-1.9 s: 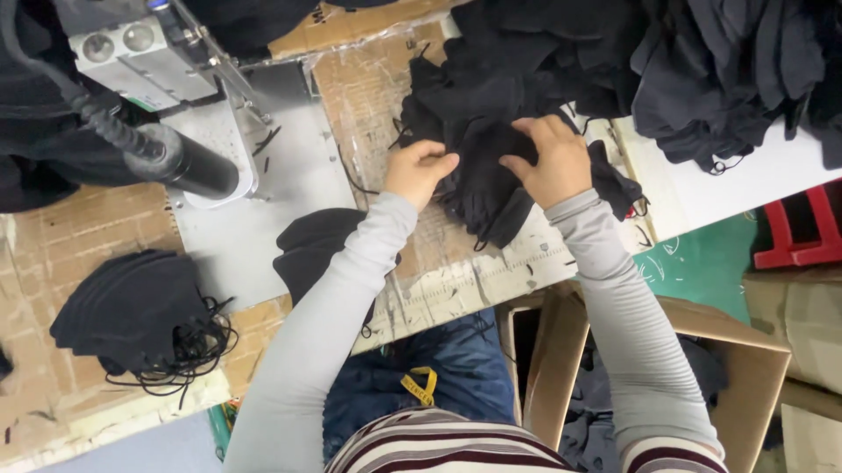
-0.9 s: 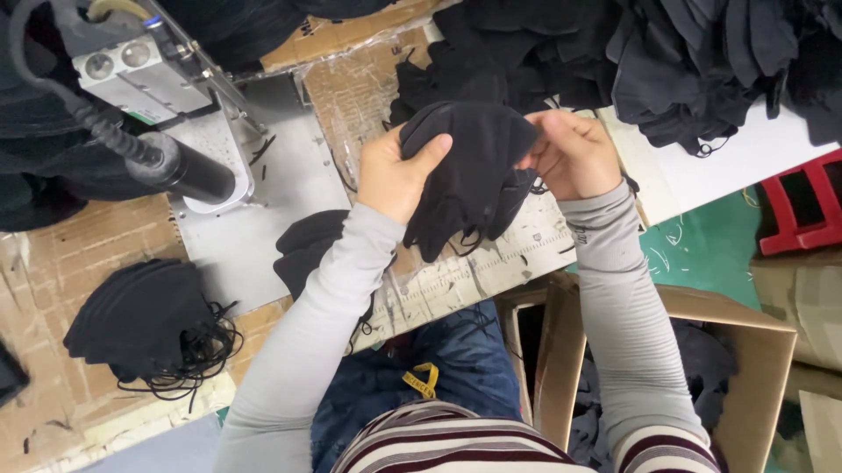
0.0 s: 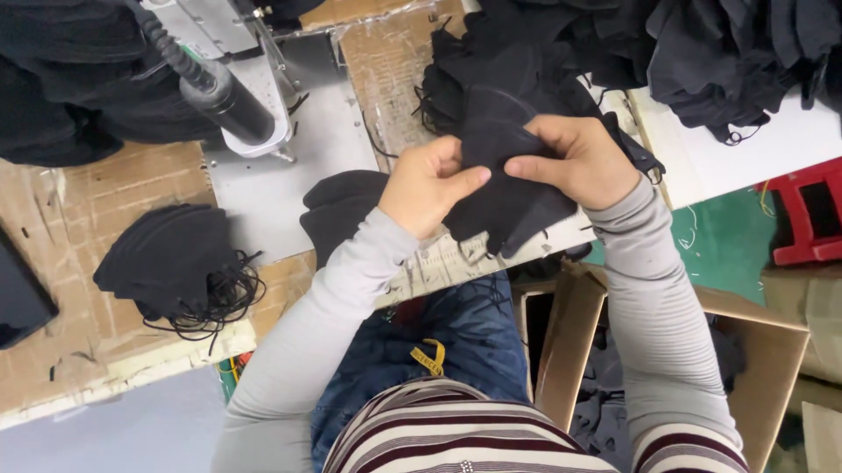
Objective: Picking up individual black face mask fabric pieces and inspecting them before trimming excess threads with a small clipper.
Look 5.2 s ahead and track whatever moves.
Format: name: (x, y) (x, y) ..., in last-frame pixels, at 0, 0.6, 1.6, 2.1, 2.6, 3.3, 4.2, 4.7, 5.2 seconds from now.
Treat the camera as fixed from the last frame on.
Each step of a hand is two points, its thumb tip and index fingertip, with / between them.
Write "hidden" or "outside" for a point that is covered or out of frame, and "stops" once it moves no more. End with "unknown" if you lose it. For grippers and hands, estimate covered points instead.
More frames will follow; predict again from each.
small bunch of black masks: (507, 191) (373, 209) (328, 224) (328, 224) hidden hidden hidden hidden hidden
black fabric mask: hidden (495, 132) (463, 167) (416, 207) (378, 195) (369, 220) (370, 218) (370, 218) hidden
black fabric mask: hidden hidden hidden (487, 125) (487, 125) (487, 125) (497, 96) (514, 60) (470, 112)
left hand: (487, 181)/(489, 169) (358, 206)/(345, 213) (384, 240)/(389, 218) (426, 207)/(436, 185) (372, 200)/(373, 185) (375, 246)/(386, 218) (362, 249)/(378, 231) (361, 223)/(367, 212) (374, 184)/(368, 149)
right hand: (513, 172)/(513, 160) (417, 188)/(417, 178) (482, 158)/(490, 158) (485, 159)/(464, 144) (418, 184)/(417, 169) (507, 186)/(504, 178) (532, 108)/(544, 96) (561, 51)/(558, 47) (526, 83)/(523, 77)

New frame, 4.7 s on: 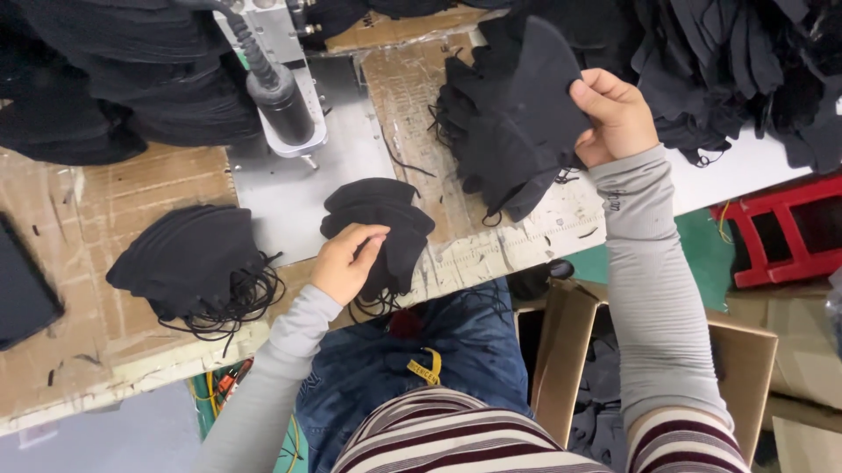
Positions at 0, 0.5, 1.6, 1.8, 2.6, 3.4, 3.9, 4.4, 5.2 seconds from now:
black fabric mask: (542, 92) (506, 137) (371, 243) (375, 239) (394, 243) (394, 243) hidden hidden hidden
black fabric mask: hidden hidden (506, 153) (506, 153) (508, 125) (562, 161) (383, 253) (388, 244) hidden
black fabric mask: hidden hidden hidden hidden hidden hidden (524, 182) (528, 179) (391, 256)
left hand: (379, 240)/(385, 230) (417, 201)/(413, 168) (379, 290)/(376, 279) (368, 268)/(377, 247) (384, 241)/(389, 225) (388, 240)/(393, 221) (322, 226)/(311, 203) (393, 271)/(397, 252) (342, 226)/(358, 214)
right hand: (577, 85)/(575, 82) (549, 113)/(545, 107) (396, 228)/(404, 216) (397, 227)/(407, 215) (546, 131)/(556, 110) (581, 117)/(582, 109) (370, 235)/(375, 222) (574, 180)/(563, 161) (461, 245)/(441, 241)

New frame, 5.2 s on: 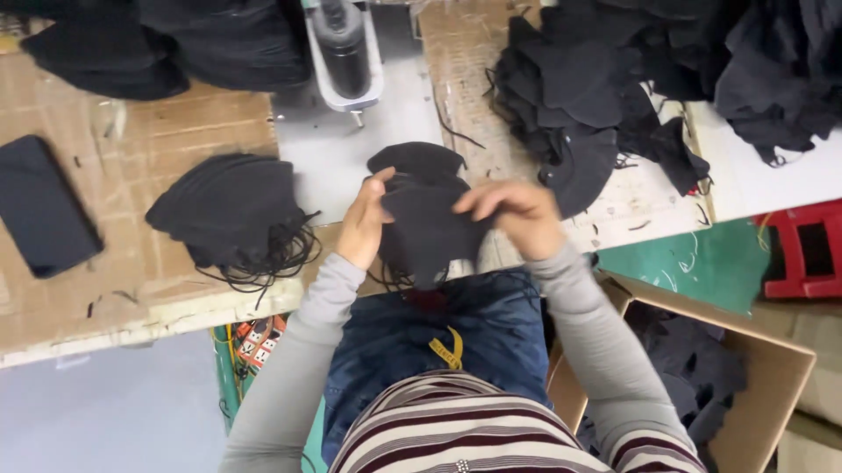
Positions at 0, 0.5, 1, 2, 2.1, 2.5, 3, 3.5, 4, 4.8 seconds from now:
black fabric mask: (432, 226) (413, 205) stops
black fabric mask: (581, 171) (581, 171) (556, 181) (564, 178) (569, 201) (601, 220) (502, 219) (434, 207) (476, 142) (476, 142)
black fabric mask: (676, 155) (676, 155) (676, 155) (676, 155) (676, 155) (676, 155) (676, 155) (688, 150) (688, 156) (430, 36)
left hand: (378, 188)/(394, 178) (426, 226)/(434, 201) (416, 244)/(450, 219) (413, 242)/(447, 217) (412, 243)/(445, 216) (416, 239)/(448, 214) (426, 227)/(424, 221) (438, 215)/(438, 183) (614, 205)/(582, 112) (408, 65)/(402, 87)
right hand: (502, 223)/(484, 216) (478, 231)/(464, 222) (577, 175)/(619, 149) (608, 169)/(621, 150) (621, 179)/(627, 168) (671, 202)/(672, 192) (582, 199)/(579, 198) (700, 180)/(717, 168) (675, 196)/(673, 193) (566, 355)/(558, 364)

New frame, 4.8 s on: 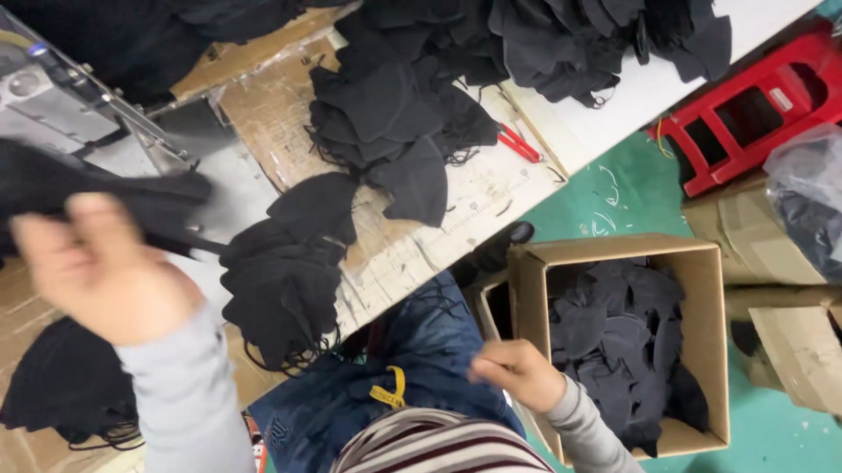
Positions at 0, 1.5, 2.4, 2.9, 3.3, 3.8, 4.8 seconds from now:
red thread clipper: (517, 143) (513, 146) (534, 38) (448, 151) (545, 150) (540, 157) (587, 184)
black fabric mask: hidden hidden hidden (432, 109) (439, 151) (454, 160) (375, 179)
left hand: (127, 209)/(135, 230) (294, 313)/(271, 280) (296, 320)/(289, 294) (430, 127)/(407, 118) (414, 145)/(416, 125) (400, 157)/(418, 157) (318, 165)/(338, 160)
right hand: (476, 368)/(476, 377) (509, 156)/(517, 140) (541, 44)/(554, 8) (459, 158)/(446, 127) (533, 145)/(518, 142) (504, 154)/(508, 154) (567, 173)/(560, 161)

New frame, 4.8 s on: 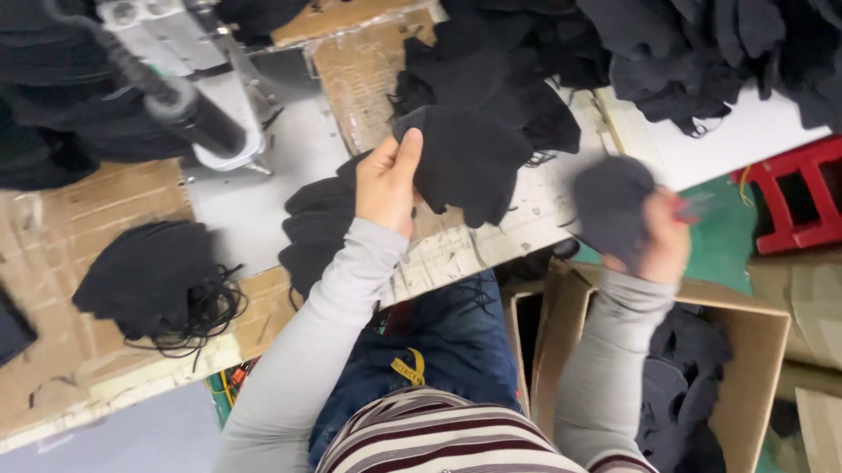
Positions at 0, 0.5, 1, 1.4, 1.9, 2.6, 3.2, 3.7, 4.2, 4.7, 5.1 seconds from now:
red thread clipper: (688, 208) (576, 170) (461, 276) (386, 314) (364, 249) (419, 271) (471, 229) (645, 54) (615, 116) (482, 208) (425, 154)
black fabric mask: (463, 160) (457, 128) (320, 140) hidden hidden hidden hidden hidden hidden hidden hidden
black fabric mask: (613, 208) (482, 184) (370, 173) (352, 254) (333, 247) (350, 243) stops
black fabric mask: hidden hidden hidden hidden hidden hidden hidden hidden (530, 113) (419, 184) (416, 187)
left hand: (414, 134)/(432, 134) (405, 142)/(445, 156) (295, 175)/(285, 141) (311, 262)/(310, 241) (296, 257)/(301, 232) (333, 244)/(305, 220) (355, 276)/(380, 251) (361, 277)/(372, 258) (351, 258)/(352, 238) (336, 249)/(338, 235) (342, 264)/(348, 253)
right hand: (657, 195)/(652, 182) (531, 164)/(538, 159) (441, 294)/(428, 299) (364, 328)/(365, 343) (355, 251)/(354, 218) (396, 278)/(390, 268) (449, 226)/(445, 215) (638, 47)/(649, 33) (576, 109)/(578, 93) (456, 208)/(450, 184) (426, 170)/(410, 133)

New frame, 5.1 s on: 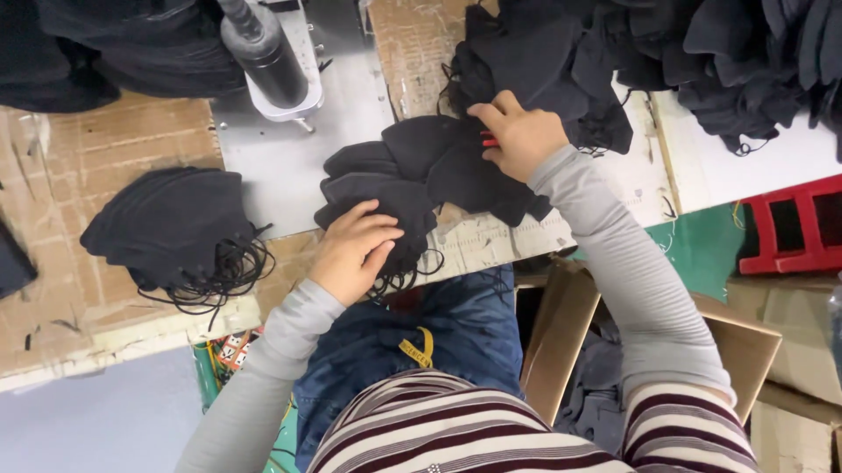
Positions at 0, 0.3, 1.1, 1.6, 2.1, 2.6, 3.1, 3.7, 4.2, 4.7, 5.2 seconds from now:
red thread clipper: (489, 141) (570, 113) (453, 210) (437, 208) (553, 195) (547, 197) (538, 266) (595, 226) (586, 225) (577, 258) (480, 279)
black fabric mask: (476, 173) (506, 137) (403, 268) (380, 221) (223, 181) stops
black fabric mask: hidden hidden (517, 171) (517, 171) (515, 182) (512, 174) (510, 175) (494, 186) (502, 212) (479, 196) (478, 218)
left hand: (390, 244)/(397, 232) (388, 249)/(396, 238) (348, 207)/(349, 171) (389, 241)/(399, 215) (400, 243)/(402, 213) (425, 239)/(425, 224) (461, 170)/(460, 167) (471, 196)/(432, 138) (474, 211)/(485, 193) (466, 218)/(456, 227) (472, 227)/(464, 230)
right hand: (487, 158)/(478, 117) (537, 127)/(549, 108) (433, 239)/(425, 221) (414, 214)/(428, 184) (531, 196)/(547, 179) (519, 196)/(527, 192) (503, 269)/(498, 263) (559, 224)/(555, 204) (548, 217)/(553, 222) (601, 236)/(562, 228) (479, 293)/(489, 260)

